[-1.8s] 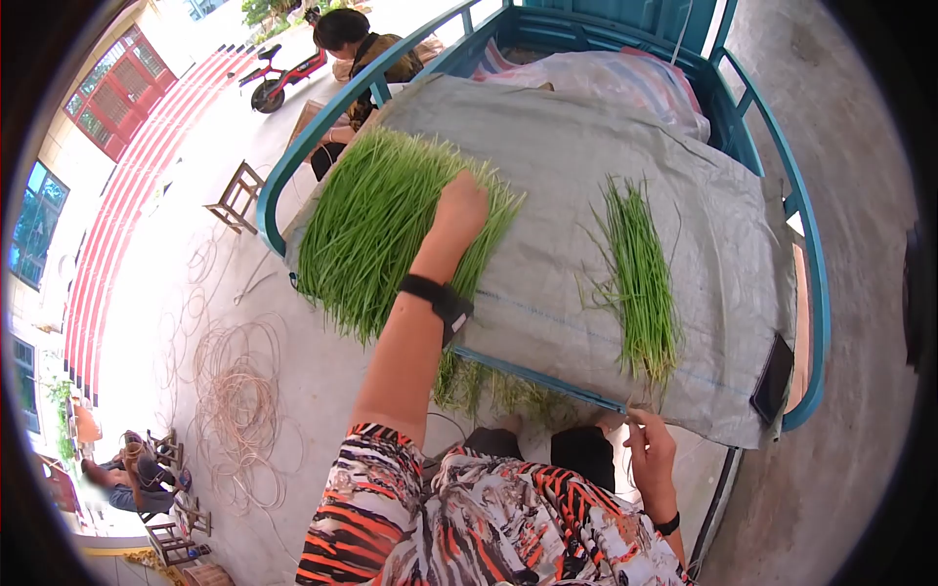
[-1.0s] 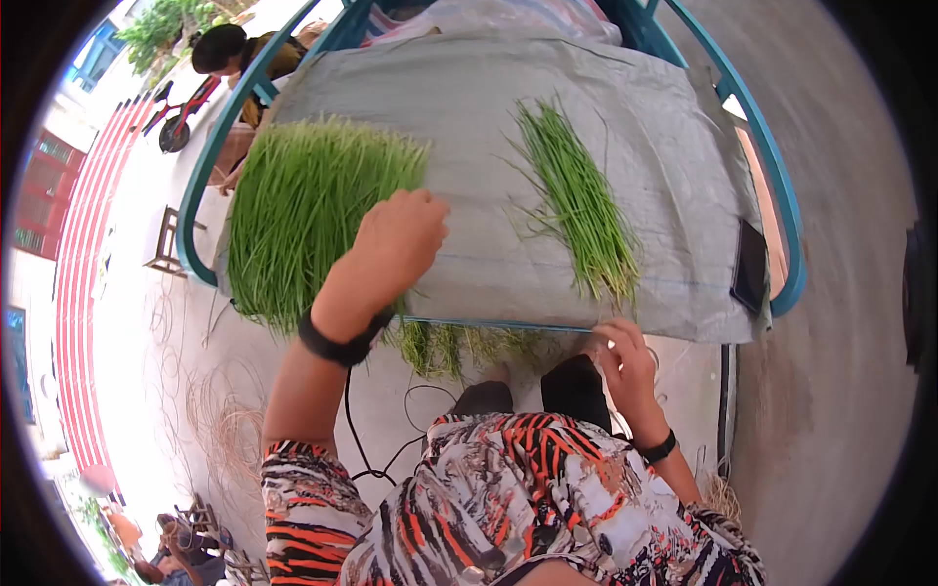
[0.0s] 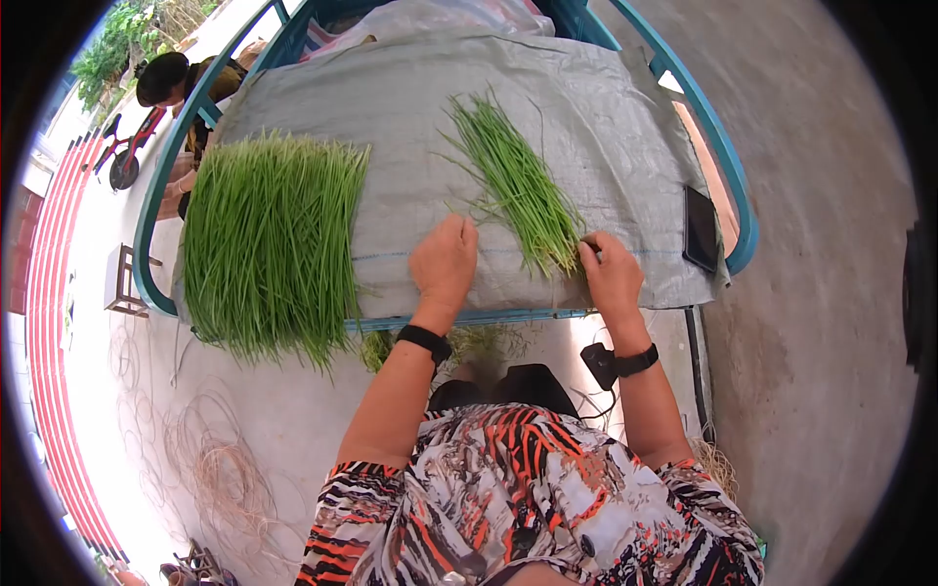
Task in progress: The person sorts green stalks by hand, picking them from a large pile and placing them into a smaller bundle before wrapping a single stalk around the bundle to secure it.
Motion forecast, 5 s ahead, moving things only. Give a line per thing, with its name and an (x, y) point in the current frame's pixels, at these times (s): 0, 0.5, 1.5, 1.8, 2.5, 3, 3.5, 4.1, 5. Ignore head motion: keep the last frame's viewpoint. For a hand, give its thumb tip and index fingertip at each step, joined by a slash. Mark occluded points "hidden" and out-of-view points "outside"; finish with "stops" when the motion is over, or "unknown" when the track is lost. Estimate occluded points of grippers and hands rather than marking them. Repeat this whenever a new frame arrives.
small bunch of green stalks: hidden (591, 210) (558, 195) (591, 192) (596, 199) (641, 203) (598, 250) (487, 421) (553, 338)
left hand: (469, 224)/(458, 240) (467, 223)/(454, 239) (547, 209)/(550, 196) (590, 205)/(593, 190) (466, 230)/(464, 231) (242, 208)/(166, 200) (599, 264)/(580, 266) (618, 461)/(613, 445) (559, 338)/(552, 336)
right hand: (585, 246)/(589, 242) (624, 216)/(615, 223) (601, 236)/(594, 229) (632, 221)/(624, 201) (709, 191)/(685, 185) (719, 194)/(691, 185) (623, 237)/(598, 245) (610, 233)/(594, 244) (582, 270)/(577, 299)

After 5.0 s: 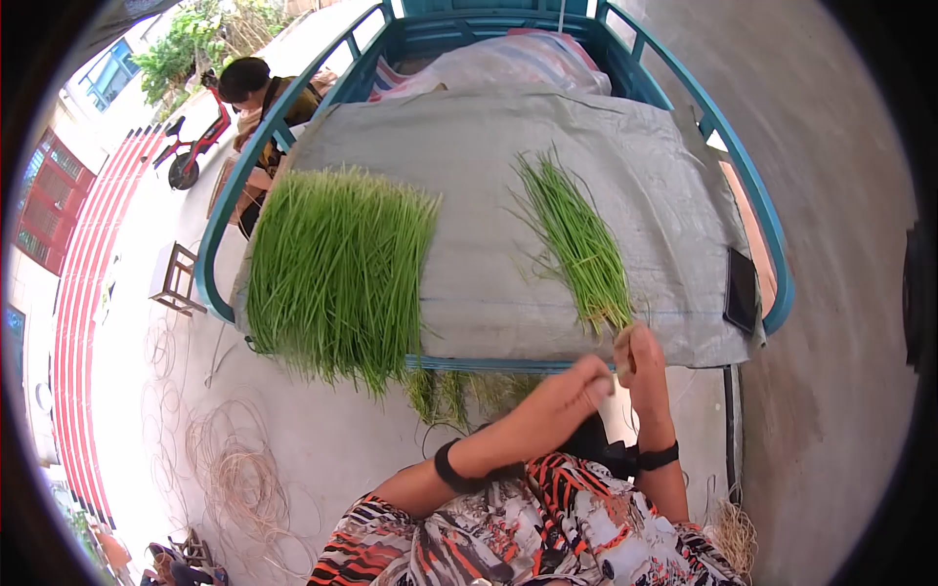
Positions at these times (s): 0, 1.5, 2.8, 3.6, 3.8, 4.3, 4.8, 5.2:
small bunch of green stalks: (604, 387) (572, 301) (660, 316) (628, 311) (642, 316) (647, 309) (648, 291) (737, 347)
left hand: (610, 386)/(603, 385) (586, 304)/(584, 306) (655, 319)/(660, 311) (635, 314)/(641, 304) (641, 321)/(643, 315) (643, 315)/(648, 304) (549, 272)/(550, 263) (534, 254)/(537, 250)
right hand: (632, 328)/(625, 354) (645, 315)/(646, 313) (680, 325)/(691, 298) (683, 343)/(695, 326) (659, 339)/(664, 328) (677, 330)/(659, 309) (743, 320)/(731, 308) (770, 302)/(756, 306)

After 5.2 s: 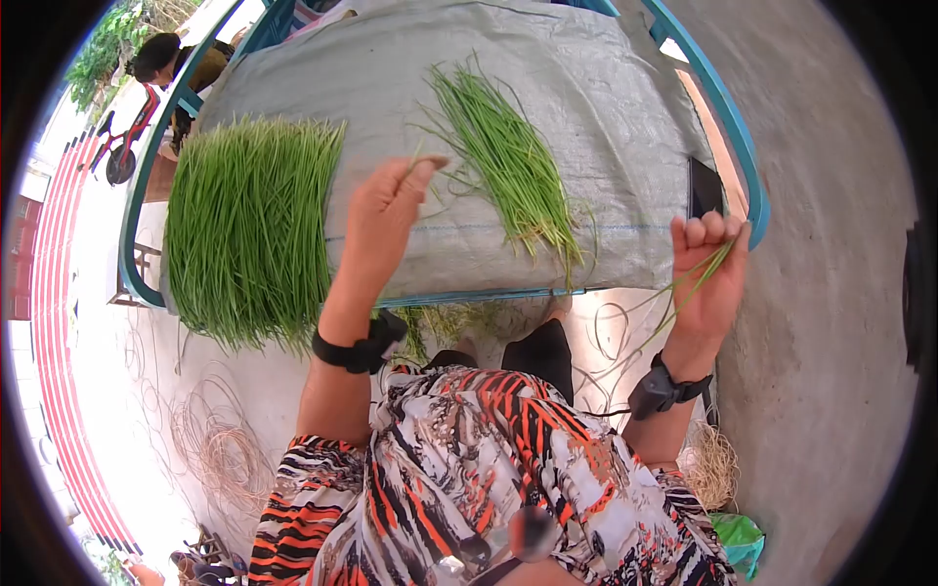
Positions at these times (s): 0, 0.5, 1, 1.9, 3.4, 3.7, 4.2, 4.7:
small bunch of green stalks: (703, 274) (543, 267) (433, 216) (405, 237) (420, 244) (530, 233) (489, 203) (462, 200)
left hand: (423, 169)/(432, 164) (530, 218)/(568, 223) (357, 159)/(383, 155) (325, 166)/(348, 161) (427, 187)/(437, 190) (534, 235)/(554, 208) (505, 210)/(504, 202) (487, 204)/(494, 210)
right hand: (745, 220)/(727, 223) (546, 214)/(555, 190) (530, 263)/(523, 278) (589, 296)/(589, 305) (605, 187)/(596, 178) (550, 209)/(541, 200) (558, 194)/(551, 185) (595, 166)/(597, 150)

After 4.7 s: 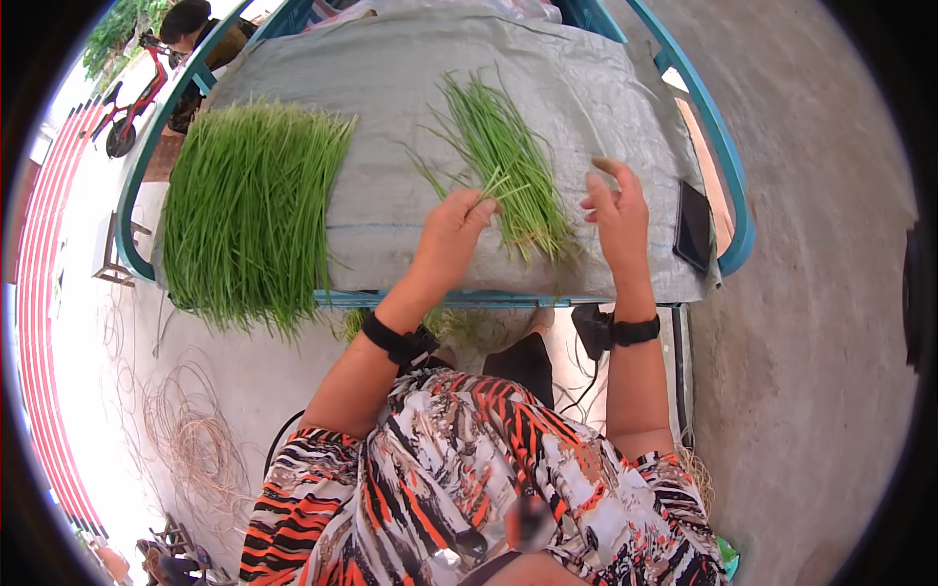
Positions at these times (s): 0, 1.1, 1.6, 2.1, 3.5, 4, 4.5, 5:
small bunch of green stalks: (466, 199) (356, 189) (545, 240) (509, 207) (531, 254) (529, 258) (430, 239) (417, 240)
left hand: (490, 206)/(495, 212) (371, 169)/(382, 169) (564, 239)/(577, 219) (525, 214)/(522, 210) (536, 260)/(551, 230) (551, 260)/(552, 273) (396, 159)/(416, 162) (370, 169)/(387, 168)
right hand: (594, 178)/(596, 165) (585, 269)/(585, 271) (600, 267)/(594, 262) (617, 275)/(617, 266) (571, 260)/(568, 249) (601, 241)/(592, 230) (552, 287)/(540, 304) (598, 281)/(577, 293)

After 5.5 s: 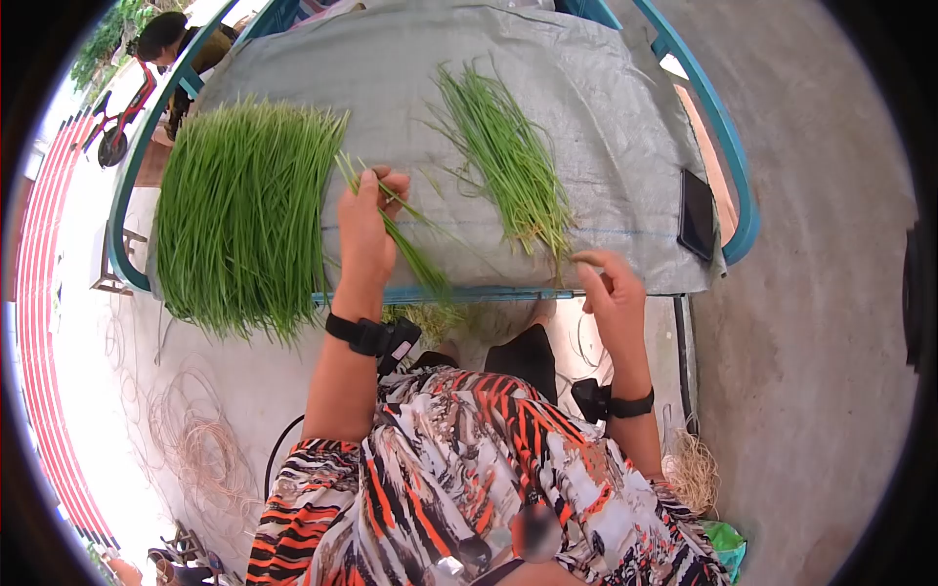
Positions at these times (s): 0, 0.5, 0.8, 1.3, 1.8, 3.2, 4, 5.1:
small bunch of green stalks: (402, 242) (419, 257) (423, 262) (418, 262) (533, 294) (410, 299) (434, 314) (417, 303)
left hand: (364, 170)/(384, 170) (400, 177)/(415, 182) (402, 179)/(416, 182) (396, 179)/(411, 182) (546, 288)/(570, 248) (329, 223)/(353, 212) (369, 235)/(396, 233) (337, 241)/(359, 232)
right hand: (583, 272)/(578, 262) (581, 219)/(587, 215) (595, 222)/(591, 218) (652, 267)/(639, 248) (602, 290)/(592, 272) (555, 318)/(544, 333) (524, 312)/(517, 263) (566, 276)/(576, 275)

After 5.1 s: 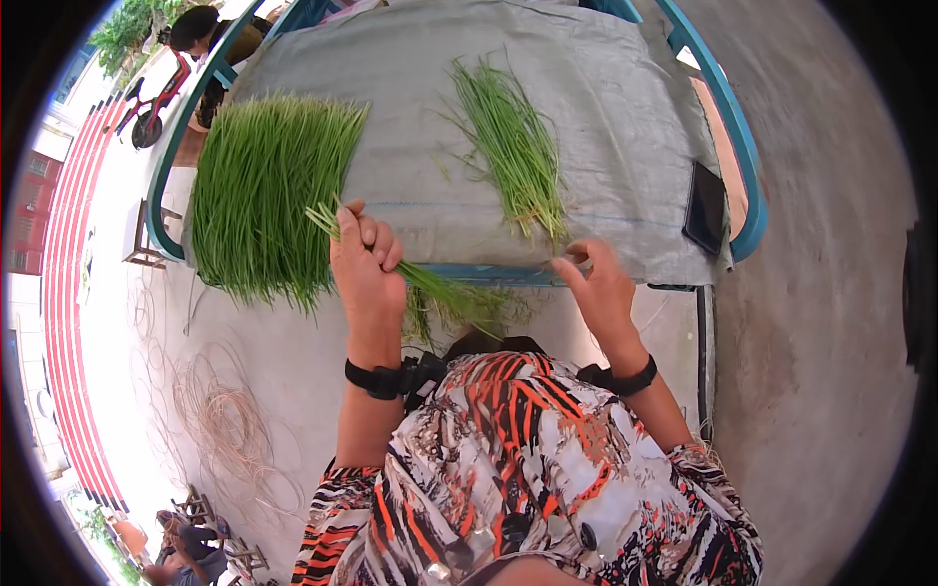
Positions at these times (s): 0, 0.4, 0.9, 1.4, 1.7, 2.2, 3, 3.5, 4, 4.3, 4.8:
small bunch of green stalks: (410, 274) (418, 285) (445, 266) (503, 297) (478, 289) (373, 254) (507, 287) (442, 255) (402, 235) (405, 235) (413, 239)
single green stalk: hidden (555, 204) (556, 229) (546, 267) (523, 276) (526, 285) (546, 284) (492, 246) (457, 235) (453, 236) hidden
left hand: (339, 210)/(361, 205) (371, 213)/(394, 211) (461, 219)/(473, 226) (547, 266)/(551, 280) (498, 227)/(507, 238) (340, 178)/(353, 177) (529, 296)/(523, 300) (461, 192)/(482, 209) (365, 167)/(383, 168) (368, 168)/(385, 170) (374, 167)/(392, 173)
right hand: (561, 259)/(574, 261) (574, 246)/(578, 249) (582, 287)/(587, 267) (553, 310)/(556, 297) (556, 335)/(557, 330) (594, 338)/(597, 333) (565, 291)/(566, 283) (509, 268)/(500, 273) (542, 299)/(534, 310) (536, 309)/(527, 312) (562, 244)/(560, 235)

